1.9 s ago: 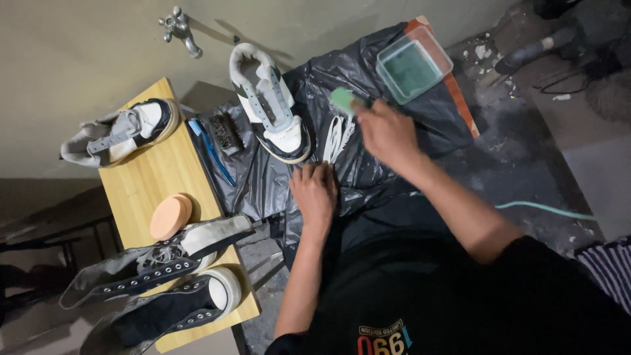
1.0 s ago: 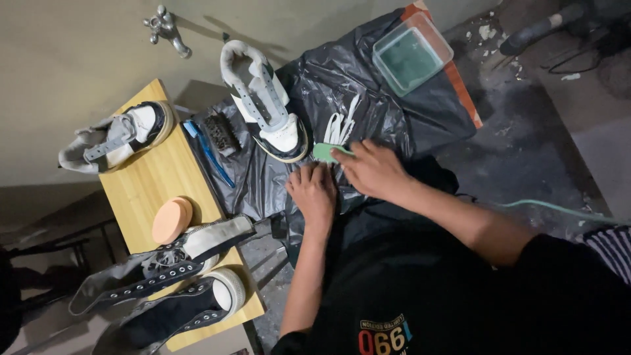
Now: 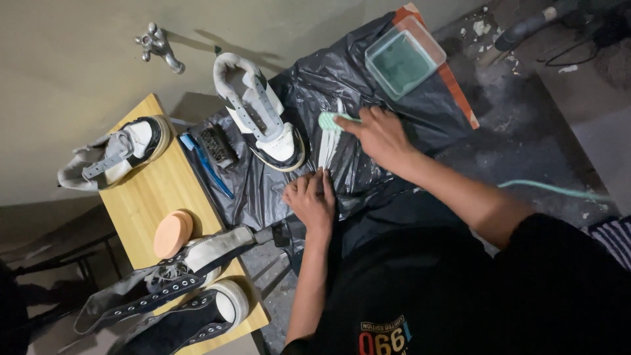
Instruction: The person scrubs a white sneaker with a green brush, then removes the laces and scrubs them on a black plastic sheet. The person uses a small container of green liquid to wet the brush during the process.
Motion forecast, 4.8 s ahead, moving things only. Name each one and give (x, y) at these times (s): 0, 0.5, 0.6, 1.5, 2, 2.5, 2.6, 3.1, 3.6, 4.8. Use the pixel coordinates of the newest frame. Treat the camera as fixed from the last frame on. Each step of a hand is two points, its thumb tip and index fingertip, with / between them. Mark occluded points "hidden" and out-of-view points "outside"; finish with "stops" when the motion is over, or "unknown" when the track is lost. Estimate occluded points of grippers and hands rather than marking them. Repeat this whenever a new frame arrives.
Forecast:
green scrub brush: (334, 121) (365, 50) (326, 116) (325, 156) (319, 141) (332, 102) (319, 141) (339, 88) (334, 121) (343, 122)
left hand: (325, 173)/(322, 172) (324, 171)/(320, 170) (324, 172)/(321, 172) (322, 173)/(320, 172) (323, 174)/(322, 172) (325, 175)/(322, 174) (324, 174)/(322, 174) (324, 173)/(322, 175) (324, 173)/(322, 174) (312, 178)/(309, 174)
right hand: (358, 128)/(338, 123) (379, 97)/(370, 89) (367, 123)/(356, 124) (349, 163)/(329, 160) (348, 153)/(331, 147) (351, 128)/(336, 118) (346, 153)/(330, 148) (355, 115)/(342, 104) (352, 136)/(340, 129) (345, 156)/(349, 138)

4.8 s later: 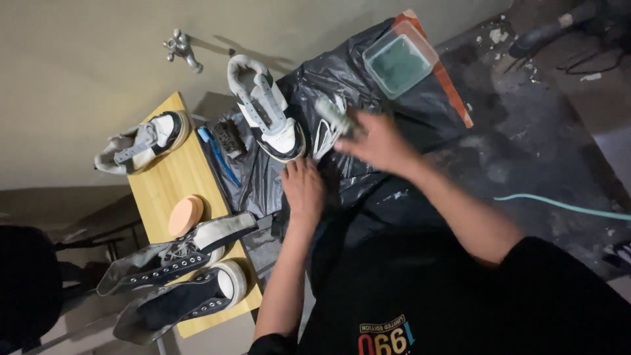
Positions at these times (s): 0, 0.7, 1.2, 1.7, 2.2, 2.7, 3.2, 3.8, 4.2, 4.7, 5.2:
green scrub brush: (335, 115) (329, 110) (340, 102) (346, 100) (337, 115) (325, 139) (332, 95) (342, 89) (335, 121) (329, 141) (320, 133)
bunch of white shoelaces: (324, 138) (324, 159) (328, 126) (332, 128) (332, 132) (334, 123) (331, 129) (330, 127) (329, 131) (331, 124) (330, 123)
left hand: (312, 170)/(310, 167) (313, 129)/(306, 119) (329, 145)/(321, 128) (347, 159)/(321, 141) (333, 155)/(332, 155) (330, 160)/(328, 157) stops
right hand: (336, 146)/(341, 131) (316, 139)/(322, 141) (325, 113)/(317, 113) (352, 123)/(354, 114) (352, 124)/(341, 121) (340, 147)/(328, 142) (343, 122)/(332, 114) (355, 116)/(342, 104) (354, 138)/(338, 130) (341, 153)/(332, 144) (337, 145)/(328, 137)

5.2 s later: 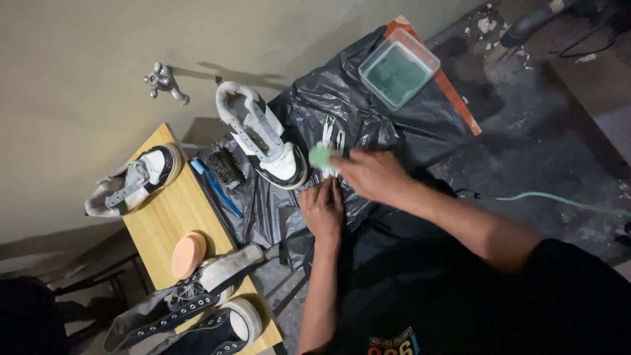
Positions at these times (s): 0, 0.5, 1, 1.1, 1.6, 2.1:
green scrub brush: (323, 157) (331, 123) (341, 108) (337, 106) (336, 118) (333, 146)
right hand: (342, 169)/(332, 160) (345, 145)/(335, 135) (359, 125)/(344, 115) (352, 130)/(340, 121) (353, 132)/(343, 125) (355, 154)/(340, 153)

